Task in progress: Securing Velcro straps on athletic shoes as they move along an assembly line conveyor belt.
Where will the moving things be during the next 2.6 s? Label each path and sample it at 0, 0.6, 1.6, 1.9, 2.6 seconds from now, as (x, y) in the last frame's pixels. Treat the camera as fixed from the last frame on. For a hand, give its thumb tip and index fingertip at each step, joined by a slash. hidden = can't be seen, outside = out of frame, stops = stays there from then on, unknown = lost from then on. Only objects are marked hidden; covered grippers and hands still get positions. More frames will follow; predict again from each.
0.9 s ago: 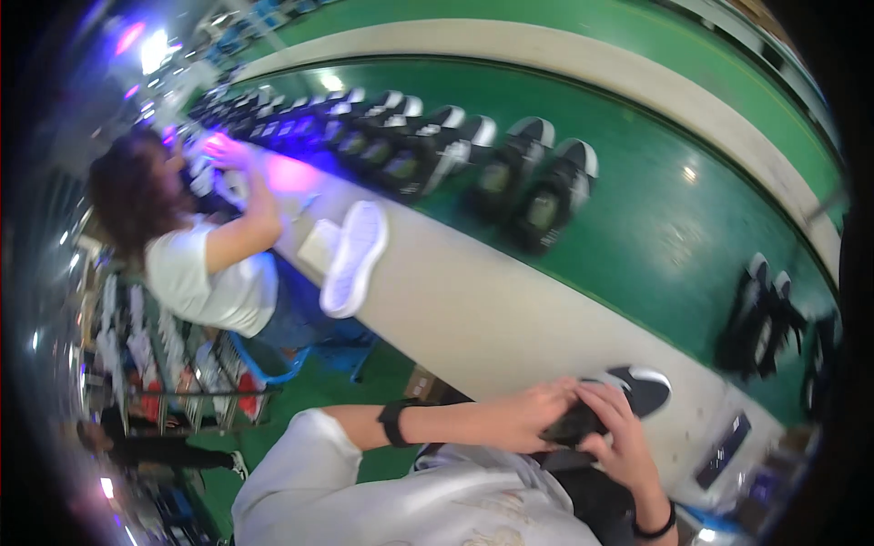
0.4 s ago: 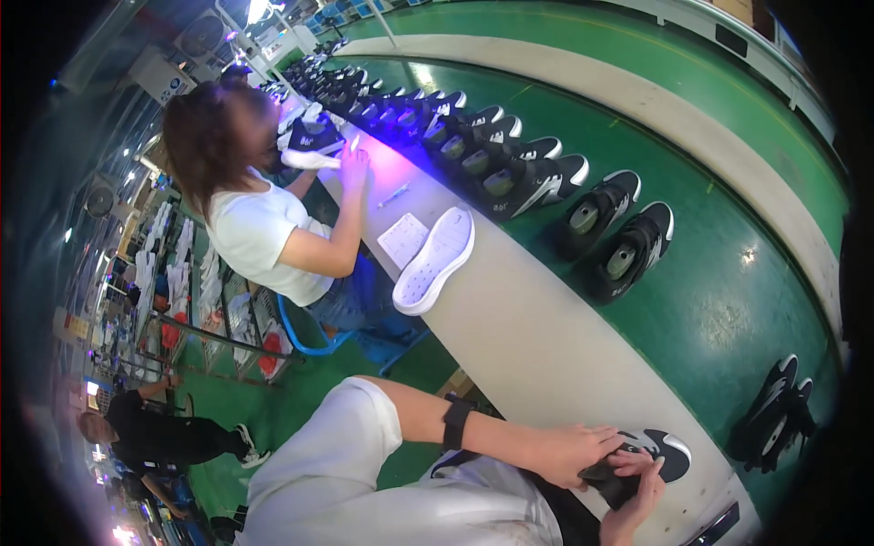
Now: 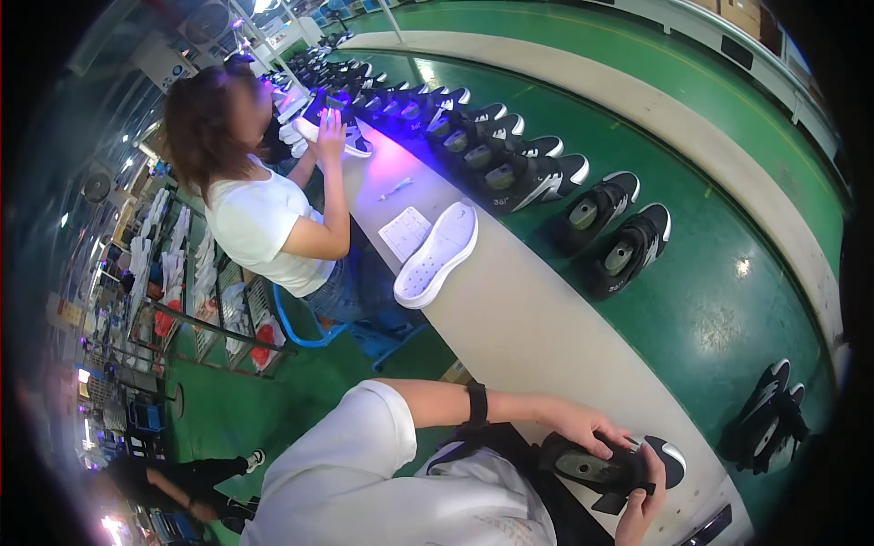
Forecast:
black Velcro sneaker with white toe: (610, 464) (616, 455) (641, 464) (628, 457) (691, 285)
left hand: (603, 463)/(629, 447) (577, 494)/(572, 486) (579, 468)/(603, 457) (581, 459)/(600, 441) (702, 377)/(712, 342)
right hand: (641, 482)/(647, 446) (603, 504)/(633, 451) (613, 430)/(625, 435) (619, 392)/(629, 393) (732, 417)/(734, 424)

